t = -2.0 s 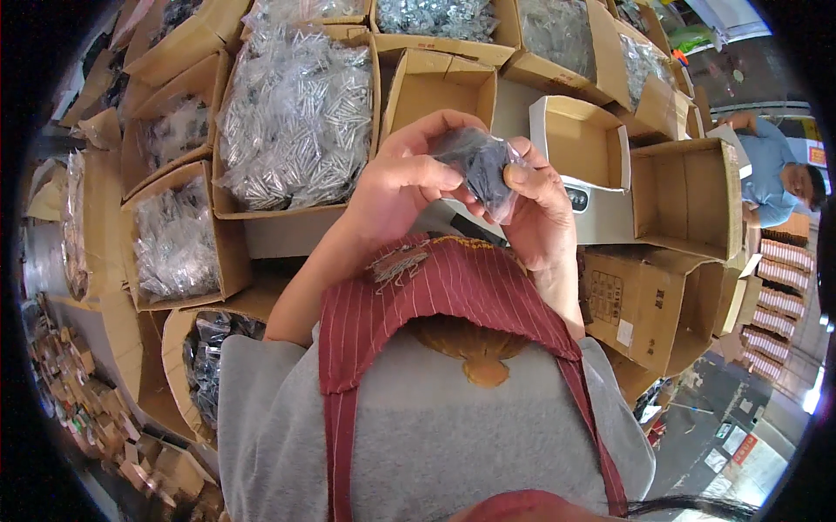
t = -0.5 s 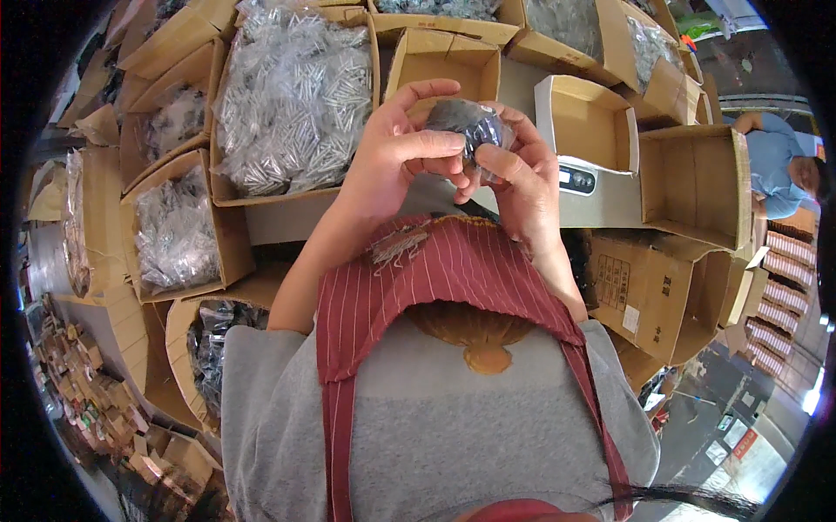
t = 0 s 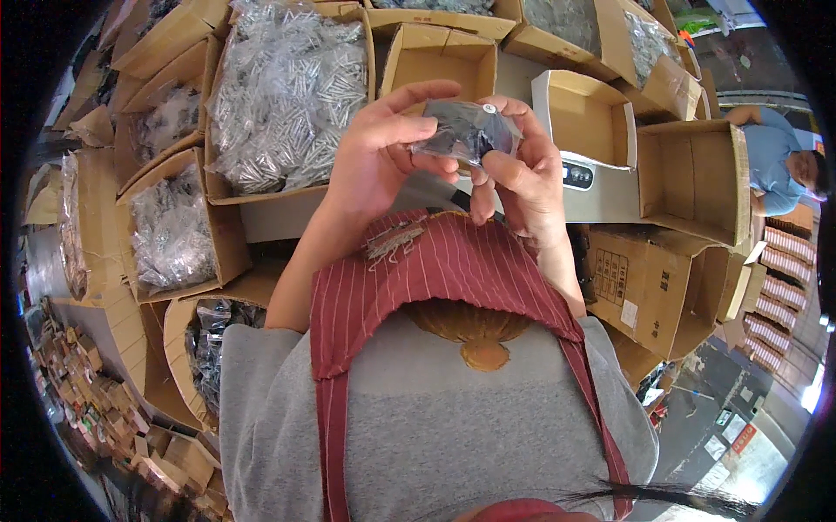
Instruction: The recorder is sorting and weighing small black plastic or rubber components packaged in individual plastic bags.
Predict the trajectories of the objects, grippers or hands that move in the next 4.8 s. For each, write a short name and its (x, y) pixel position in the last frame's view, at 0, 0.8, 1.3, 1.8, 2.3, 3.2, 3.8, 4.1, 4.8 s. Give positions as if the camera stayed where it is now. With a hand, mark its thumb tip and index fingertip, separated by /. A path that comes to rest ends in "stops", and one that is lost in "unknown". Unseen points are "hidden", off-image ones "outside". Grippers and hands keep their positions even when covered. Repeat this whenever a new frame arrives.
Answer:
clear bag of black parts: (464, 130) (476, 134) (492, 156) (449, 171) (451, 155) (612, 164) (615, 157) (590, 131) (590, 131)
small packet of dark parts: hidden hidden hidden hidden outside outside hidden hidden (569, 119)
clear bag of small pale parts: hidden hidden hidden hidden hidden hidden outside outside (589, 107)
left hand: (430, 121)/(453, 95) (461, 138)/(471, 99) outside (195, 7)/(188, 10) outside outside outside outside (606, 5)/(600, 9)
right hand: (493, 156)/(486, 111) (501, 124)/(492, 113) (480, 121)/(475, 125) (434, 137)/(434, 148) (438, 119)/(441, 129) (631, 145)/(621, 144) (638, 146)/(633, 134) (664, 143)/(661, 128) (637, 163)/(645, 158)

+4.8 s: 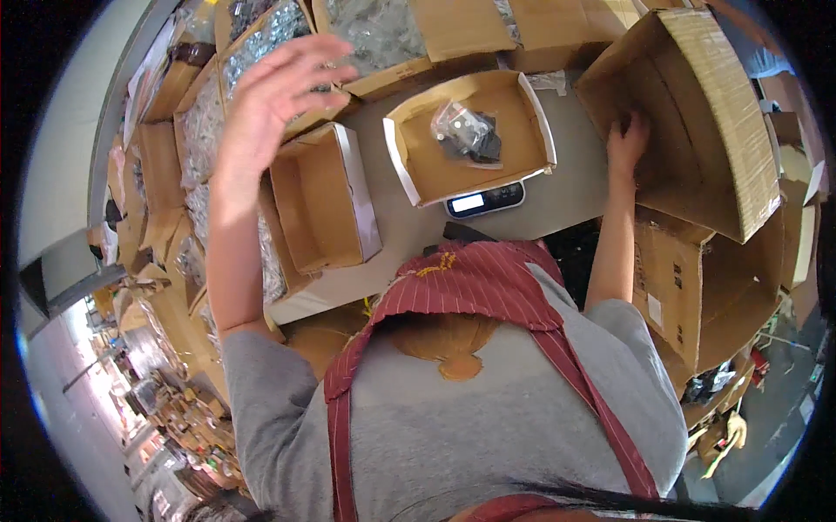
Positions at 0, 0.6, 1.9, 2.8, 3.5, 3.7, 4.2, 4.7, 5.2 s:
small bag of silver washers: hidden hidden (311, 23) (460, 169) stops
clear packet of small metal hardware: hidden hidden hidden outside (484, 153) stops
left hand: (306, 57)/(334, 43) (306, 81)/(289, 65) outside outside outside outside outside outside outside
right hand: (614, 117)/(623, 105) (611, 125)/(623, 109) (607, 123)/(622, 111) (593, 127)/(611, 112) (604, 139)/(623, 122) (579, 135)/(599, 119) (595, 145)/(619, 133) (600, 139)/(622, 125) (600, 127)/(618, 114)

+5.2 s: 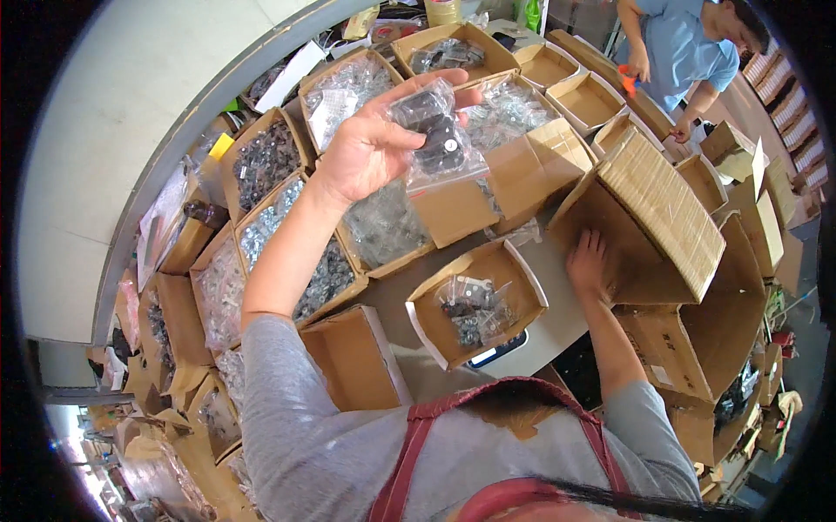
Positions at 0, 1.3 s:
zip bag of black parts with white dot: (438, 136) (341, 395)
left hand: (421, 139)/(456, 77) (288, 370)/(291, 376)

